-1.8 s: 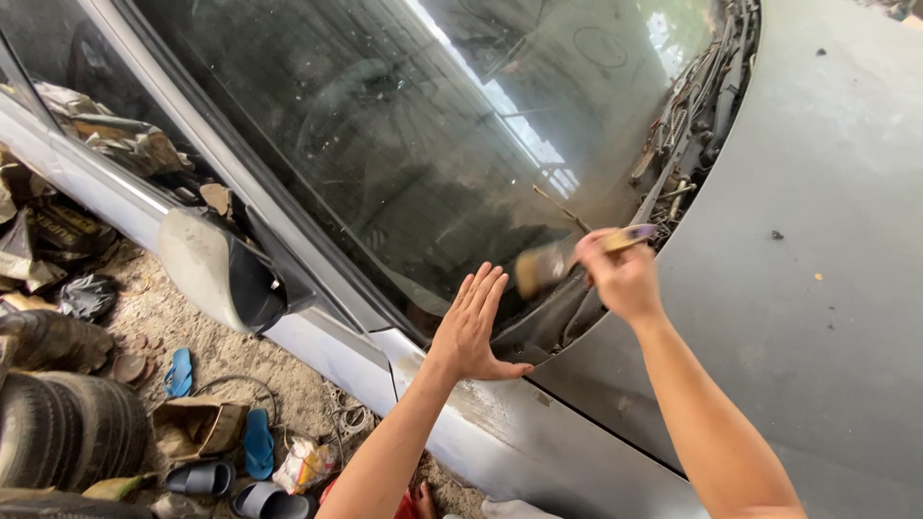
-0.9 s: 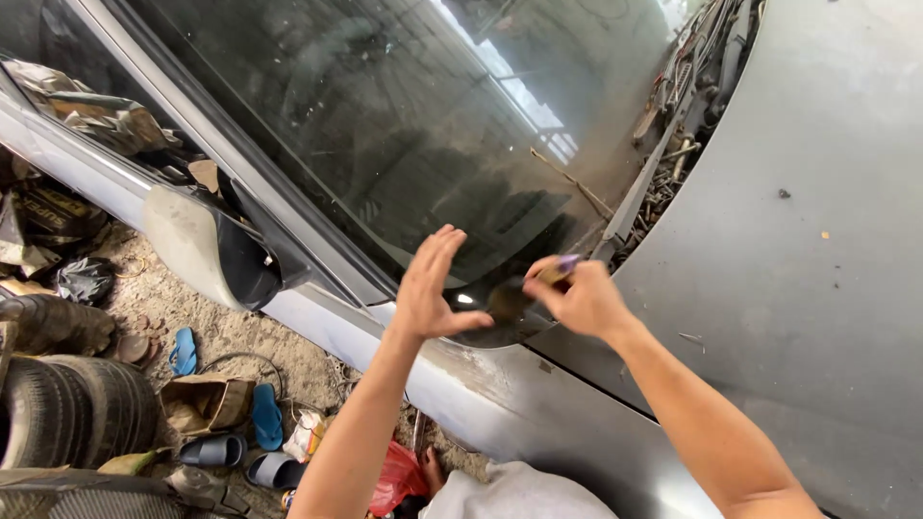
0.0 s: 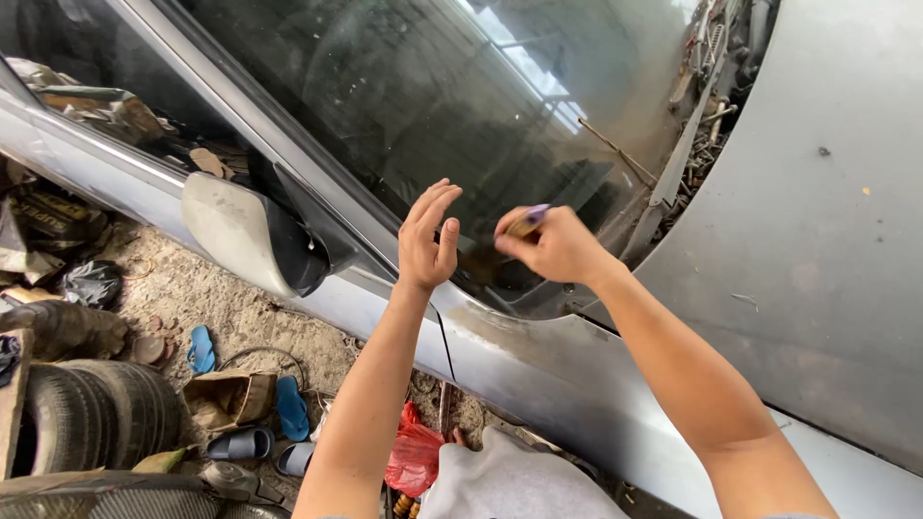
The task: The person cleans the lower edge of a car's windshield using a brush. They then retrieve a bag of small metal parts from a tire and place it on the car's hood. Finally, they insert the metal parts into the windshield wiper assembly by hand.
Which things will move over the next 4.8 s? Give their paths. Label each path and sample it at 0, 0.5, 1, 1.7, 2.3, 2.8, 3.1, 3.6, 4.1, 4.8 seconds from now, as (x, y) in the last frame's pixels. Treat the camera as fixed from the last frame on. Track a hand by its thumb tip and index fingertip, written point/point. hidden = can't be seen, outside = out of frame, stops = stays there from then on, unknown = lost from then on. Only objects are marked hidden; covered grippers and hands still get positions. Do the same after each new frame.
paintbrush with purple-tipped handle: (513, 231) (556, 261) (578, 264) (563, 281) (559, 259) (558, 261) (553, 259) (534, 259) (551, 242) (580, 241)
left hand: (453, 218)/(460, 189) (485, 242)/(480, 209) (508, 279)/(501, 230) (510, 277)/(503, 229) stops
right hand: (495, 241)/(498, 236) (541, 277)/(541, 267) (559, 270)/(558, 263) (542, 292)/(539, 284) (544, 271)/(560, 264) (542, 288)/(545, 289) (534, 288)/(543, 279) (537, 275)/(534, 268) (562, 250)/(553, 234) (562, 248)/(574, 248)

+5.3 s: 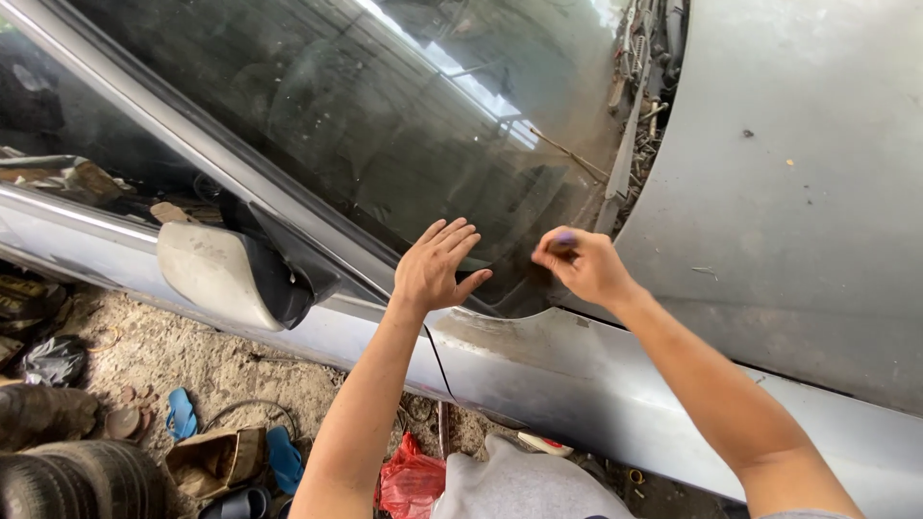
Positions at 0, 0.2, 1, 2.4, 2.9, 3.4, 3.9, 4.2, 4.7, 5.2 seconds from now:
paintbrush with purple-tipped handle: (558, 249) (538, 277) (542, 235) (183, 372) outside outside outside outside outside outside
left hand: (491, 273)/(478, 235) (488, 274)/(476, 236) (485, 269)/(474, 232) (140, 411)/(85, 414) outside outside outside outside outside outside
right hand: (532, 256)/(537, 254) (529, 262)/(532, 265) (528, 233)/(529, 233) (171, 380)/(176, 382) outside outside outside outside outside outside

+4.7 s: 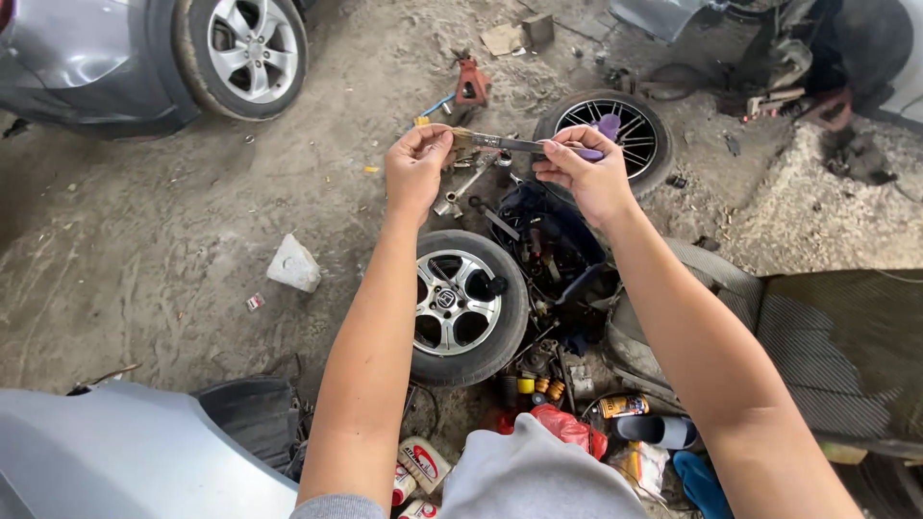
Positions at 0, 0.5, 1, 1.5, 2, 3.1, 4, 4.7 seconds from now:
paintbrush with purple-tipped handle: (525, 146) (678, 149) outside outside outside outside outside outside
left hand: (450, 132)/(449, 131) (611, 108)/(611, 102) outside outside outside outside outside (799, 490)/(791, 465)
right hand: (546, 143)/(554, 143) (705, 157)/(710, 159) outside outside outside outside outside outside

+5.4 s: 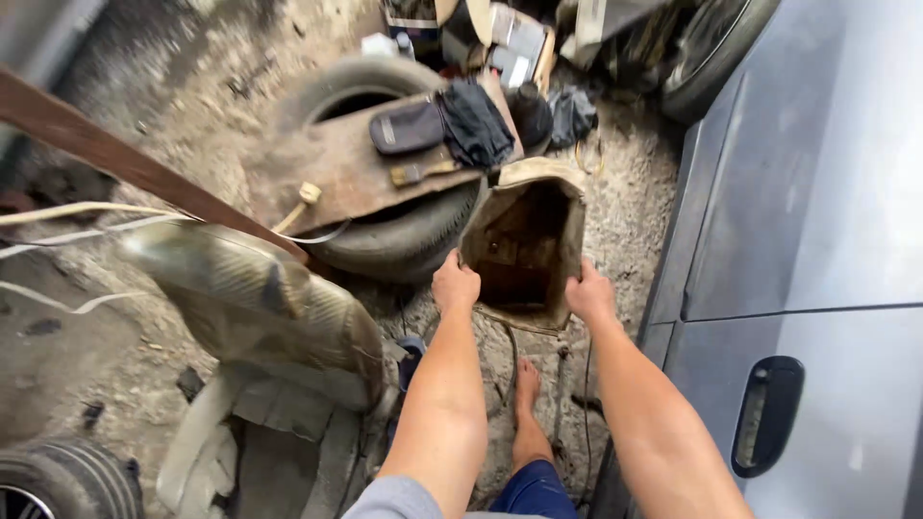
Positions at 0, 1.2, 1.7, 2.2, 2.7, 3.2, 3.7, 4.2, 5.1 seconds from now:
dirty tan open bag: (524, 245) (313, 392) outside outside outside outside hidden hidden hidden
left hand: (463, 268)/(460, 253) (190, 487)/(258, 397) outside outside outside unknown
right hand: (570, 279)/(574, 268) (334, 322)/(328, 301) outside outside outside unknown

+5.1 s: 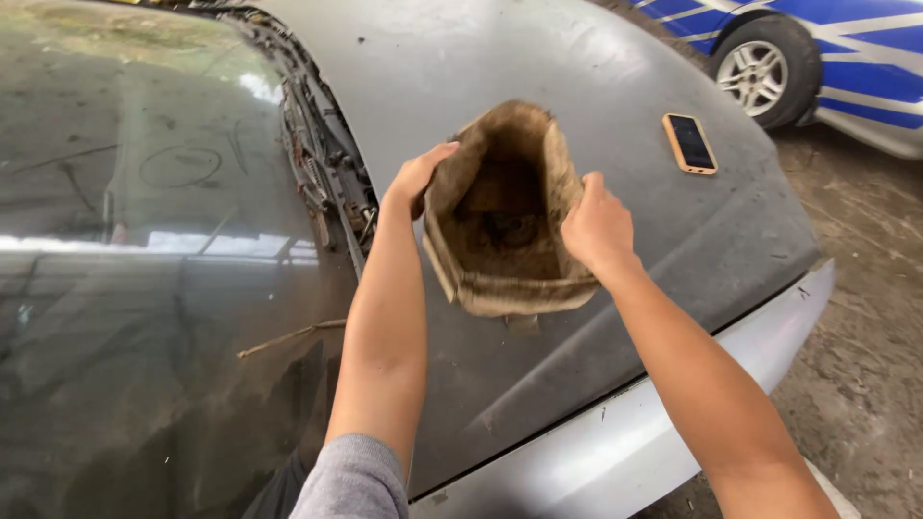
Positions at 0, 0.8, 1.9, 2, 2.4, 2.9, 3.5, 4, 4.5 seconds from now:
dirty tan open bag: (508, 213) (500, 195) (491, 194) stops
small metal piece: hidden hidden (378, 262) (368, 251) (473, 196) hidden hidden hidden hidden
small dark metal piece: hidden hidden hidden hidden hidden (378, 267) (375, 267) (373, 241) hidden
left hand: (462, 146)/(447, 161) (460, 167)/(433, 174) (366, 270)/(352, 268) (365, 268)/(351, 265) (370, 276)/(349, 265) (366, 273)/(352, 261) stops
right hand: (575, 204)/(583, 192) (538, 180)/(551, 171) (382, 267)/(383, 265) (374, 252)/(375, 248) (473, 187)/(478, 184) (381, 270)/(376, 265) (372, 269)/(379, 264) (368, 241)/(369, 237) (410, 225)/(406, 225)

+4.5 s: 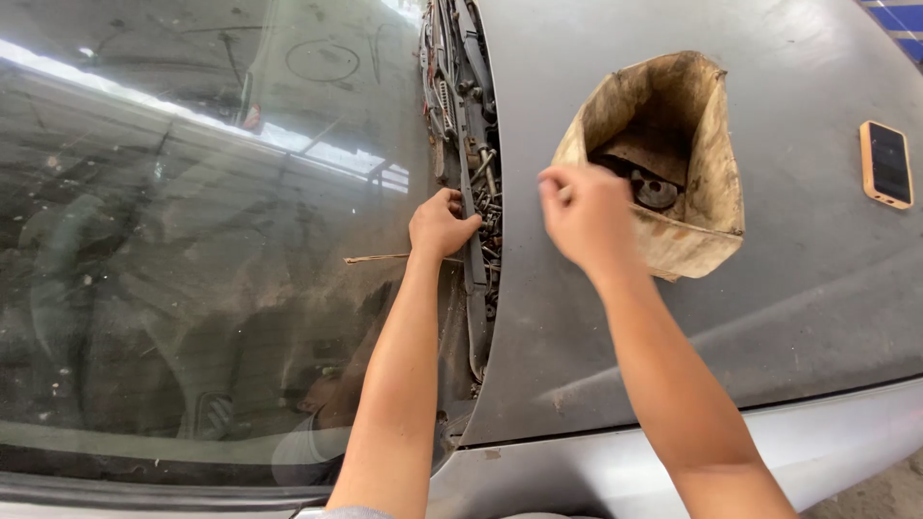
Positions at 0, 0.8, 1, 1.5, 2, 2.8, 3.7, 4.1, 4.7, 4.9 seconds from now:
medium metal bolt: (483, 164) (480, 152) (483, 149) (637, 169) hidden hidden hidden hidden hidden hidden
long steel bolt: (490, 179) (490, 179) (490, 179) (490, 179) (487, 172) (482, 138) (630, 186) stops
small round metal washer: hidden hidden hidden hidden hidden hidden hidden hidden (510, 154) (626, 158)
right hand: (543, 185)/(539, 183) (494, 155)/(487, 159) (497, 144)/(499, 159) (642, 189)/(655, 200) (496, 160)/(492, 151) (480, 130)/(496, 111) (596, 112)/(592, 94) (502, 197)/(488, 185) (516, 161)/(509, 158) (633, 164)/(628, 157)

